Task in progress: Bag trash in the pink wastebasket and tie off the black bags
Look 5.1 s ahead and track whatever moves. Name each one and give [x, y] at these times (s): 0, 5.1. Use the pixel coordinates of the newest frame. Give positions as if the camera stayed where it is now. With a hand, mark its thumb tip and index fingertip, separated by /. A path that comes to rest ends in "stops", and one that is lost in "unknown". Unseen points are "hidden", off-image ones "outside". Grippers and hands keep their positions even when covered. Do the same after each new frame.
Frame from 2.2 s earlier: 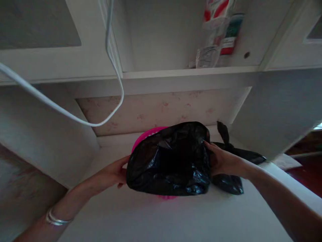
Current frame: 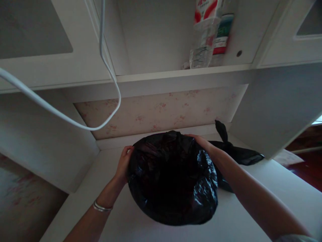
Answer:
pink plastic wastebasket: [171, 176] [159, 193]
empty black bin liner: [172, 178] [159, 191]
left hand: [138, 146]/[134, 148] [126, 216]/[128, 238]
right hand: [182, 136]/[176, 143] outside/[192, 221]

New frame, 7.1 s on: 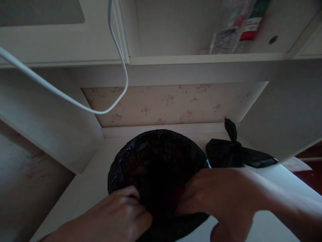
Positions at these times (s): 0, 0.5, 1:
pink plastic wastebasket: [159, 185] [158, 180] [157, 174]
empty black bin liner: [158, 182] [157, 174] [156, 173]
left hand: [146, 236]/[148, 240] [165, 229]/[174, 214] [110, 181]/[131, 177]
right hand: outside/[187, 222] [182, 228]/[179, 211] [192, 213]/[179, 197]

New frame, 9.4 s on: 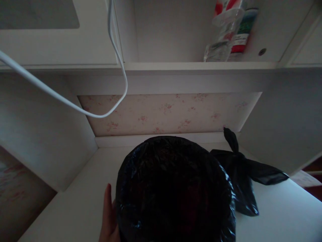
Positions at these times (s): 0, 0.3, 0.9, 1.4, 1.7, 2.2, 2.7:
pink plastic wastebasket: [175, 200] [178, 207] [182, 213] [185, 227] stops
empty black bin liner: [175, 195] [178, 200] [181, 203] [181, 208] [185, 218] [185, 212] [183, 180]
left hand: [126, 209]/[108, 185] [119, 209]/[113, 186] [134, 219]/[135, 196] [134, 204]/[140, 186] [129, 205]/[138, 189] outside/[143, 241] [135, 176]/[125, 155]

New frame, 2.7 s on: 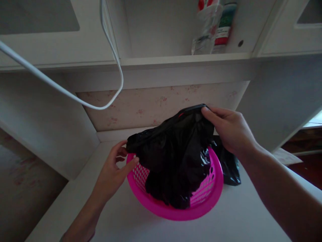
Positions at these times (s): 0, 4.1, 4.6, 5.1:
pink plastic wastebasket: [175, 179] hidden [174, 170] [174, 170]
empty black bin liner: [175, 155] [106, 164] stops
filled black trash bag: [226, 163] hidden hidden [189, 117]

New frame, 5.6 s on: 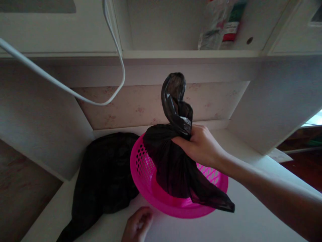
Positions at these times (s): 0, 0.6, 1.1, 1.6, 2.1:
filled black trash bag: [175, 158] [175, 174] [172, 170] [175, 170] [172, 171]
left hand: [151, 212]/[152, 215] [167, 169]/[170, 167] [161, 156]/[161, 160] [168, 159]/[168, 149] [157, 158]/[162, 160]
right hand: [173, 136]/[173, 138] [181, 174]/[166, 158] [181, 151]/[185, 156] [180, 157]/[178, 153] [188, 151]/[187, 149]

